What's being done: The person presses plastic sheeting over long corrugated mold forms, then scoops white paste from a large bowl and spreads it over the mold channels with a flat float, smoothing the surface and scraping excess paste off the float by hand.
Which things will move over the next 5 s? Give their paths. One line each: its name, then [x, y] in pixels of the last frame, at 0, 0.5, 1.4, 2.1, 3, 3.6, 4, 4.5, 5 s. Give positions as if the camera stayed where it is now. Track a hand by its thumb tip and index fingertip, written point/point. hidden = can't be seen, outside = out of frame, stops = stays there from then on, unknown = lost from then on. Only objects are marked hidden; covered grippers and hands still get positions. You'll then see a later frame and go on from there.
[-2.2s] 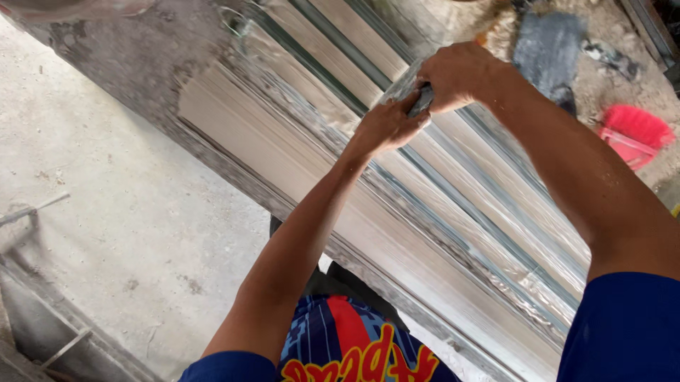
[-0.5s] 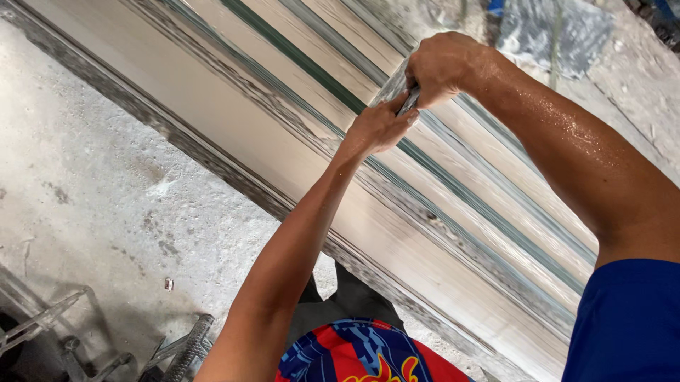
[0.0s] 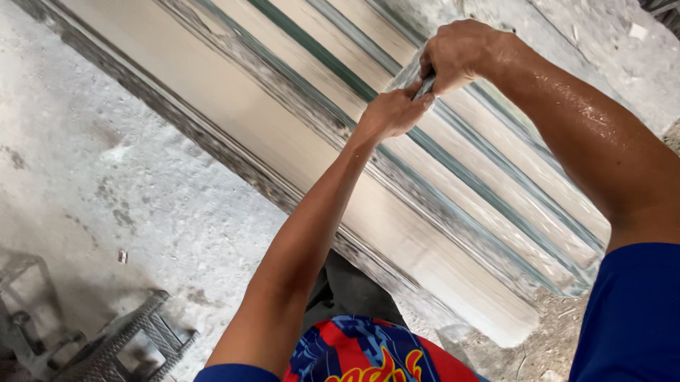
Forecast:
dark flat rectangular float: [412, 81] [507, 162] [606, 313] [487, 253] [497, 258] [285, 258] [184, 271] [58, 177] outside
left hand: [431, 100]/[421, 85] [524, 184]/[504, 163] [605, 335]/[613, 311] [457, 264]/[486, 252] [474, 265]/[479, 255] [283, 284]/[279, 263] [200, 298]/[177, 273] [71, 203]/[53, 179] outside
right hand: [441, 97]/[436, 82] [535, 184]/[531, 169] [632, 338]/[634, 333] [473, 279]/[493, 257] [504, 282]/[500, 272] [310, 272]/[294, 249] [206, 279]/[187, 260] [83, 182]/[57, 166] outside

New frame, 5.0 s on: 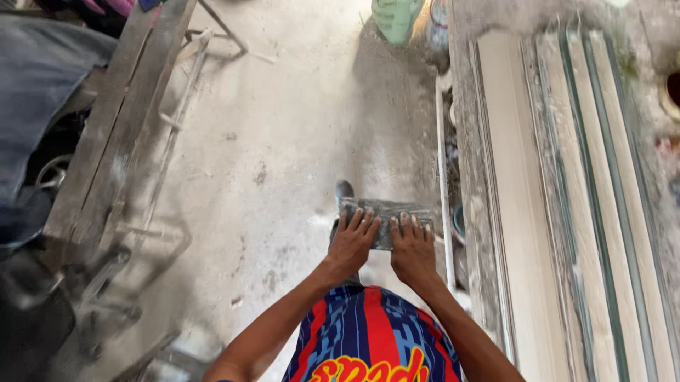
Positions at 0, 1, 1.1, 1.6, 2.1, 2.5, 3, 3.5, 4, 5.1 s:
dark flat rectangular float: [386, 223] [498, 45] [508, 43] [545, 55] [575, 74] [580, 104] [573, 83] [568, 77] [568, 128] [604, 307]
left hand: [365, 240]/[377, 219] [479, 55]/[488, 35] [489, 50]/[499, 31] [521, 60]/[535, 39] [555, 86]/[560, 65] [556, 123]/[562, 102] [560, 103]/[556, 86] [564, 96]/[558, 86] [575, 145]/[567, 139] [617, 338]/[601, 311]
right hand: [399, 244]/[396, 219] [496, 72]/[499, 48] [506, 67]/[508, 48] [543, 82]/[545, 70] [574, 100]/[569, 76] [584, 124]/[574, 102] [574, 106]/[564, 88] [558, 88]/[562, 83] [572, 134]/[582, 136] [616, 334]/[618, 321]

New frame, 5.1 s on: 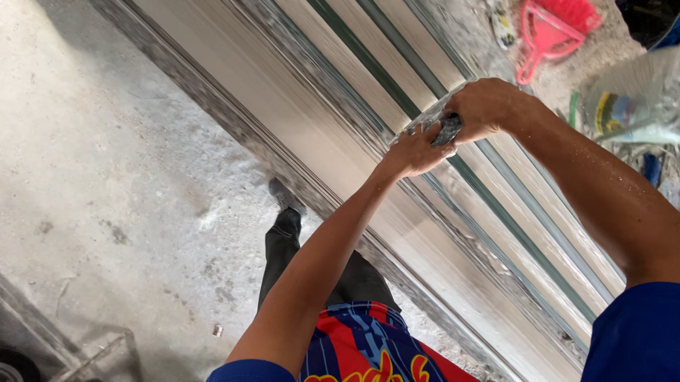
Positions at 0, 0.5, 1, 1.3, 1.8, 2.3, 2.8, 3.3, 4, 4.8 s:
dark flat rectangular float: [438, 122] [499, 197] [568, 268] [598, 310] [651, 370] outside outside outside outside outside
left hand: [458, 146]/[443, 121] [519, 222]/[495, 191] [587, 296]/[561, 261] [616, 334]/[591, 298] outside/[635, 358] outside outside outside outside outside
right hand: [456, 144]/[455, 125] [520, 219]/[520, 201] [587, 292]/[588, 278] [617, 334]/[625, 321] outside outside outside outside outside outside

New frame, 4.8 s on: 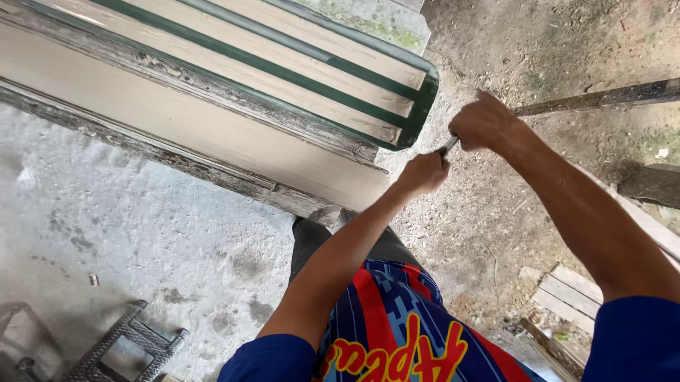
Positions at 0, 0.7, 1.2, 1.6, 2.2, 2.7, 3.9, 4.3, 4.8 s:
dark flat rectangular float: [449, 145] [410, 152] [393, 108] [410, 152] [396, 144] [406, 145] [269, 185] [245, 201] [217, 200]
left hand: [445, 160]/[442, 151] [393, 191]/[393, 172] [358, 165]/[360, 139] [363, 175]/[368, 156] [361, 166]/[370, 156] [361, 177]/[366, 165] [261, 228]/[260, 217] [242, 246]/[242, 235] [225, 239]/[225, 230]
right hand: [462, 133]/[462, 133] [528, 126]/[493, 67] [474, 139]/[450, 101] [485, 106]/[458, 103] [521, 166]/[479, 142] [502, 177]/[465, 151] [482, 107]/[479, 110] [495, 115]/[506, 93] [462, 124]/[467, 111]

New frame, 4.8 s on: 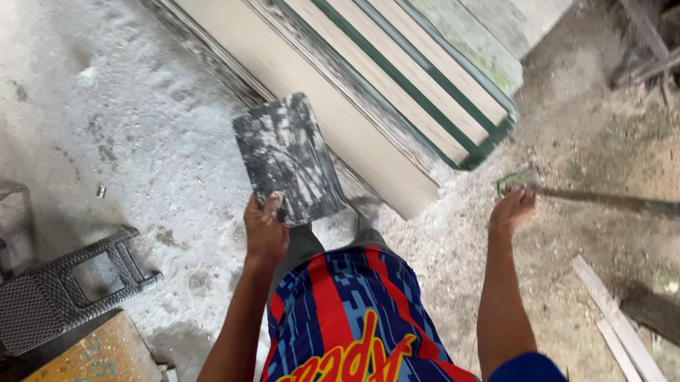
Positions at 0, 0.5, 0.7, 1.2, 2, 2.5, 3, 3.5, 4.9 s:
dark flat rectangular float: [289, 159] [141, 132] [72, 126] outside outside outside outside outside outside
left hand: [277, 198]/[278, 190] [146, 169]/[151, 160] [85, 159]/[89, 156] outside outside outside outside outside outside
right hand: [522, 183]/[530, 173] [274, 102]/[273, 101] [188, 100]/[189, 100] outside outside outside outside outside outside

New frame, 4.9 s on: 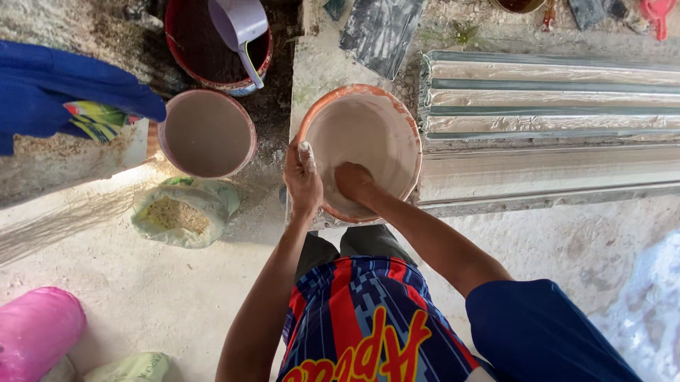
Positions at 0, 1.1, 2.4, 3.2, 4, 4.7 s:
large orange paste bucket: [358, 154] [361, 144] [360, 142] [356, 138] [353, 138] [361, 141]
left hand: [305, 148]/[304, 135] [306, 134]/[302, 123] [304, 133]/[303, 119] [298, 126]/[306, 111] [298, 124]/[309, 108] [296, 133]/[306, 124]
right hand: [339, 204]/[335, 175] [340, 190]/[332, 174] [364, 169]/[360, 164] [367, 122]/[365, 108] [370, 162]/[372, 130] [356, 104]/[359, 107]

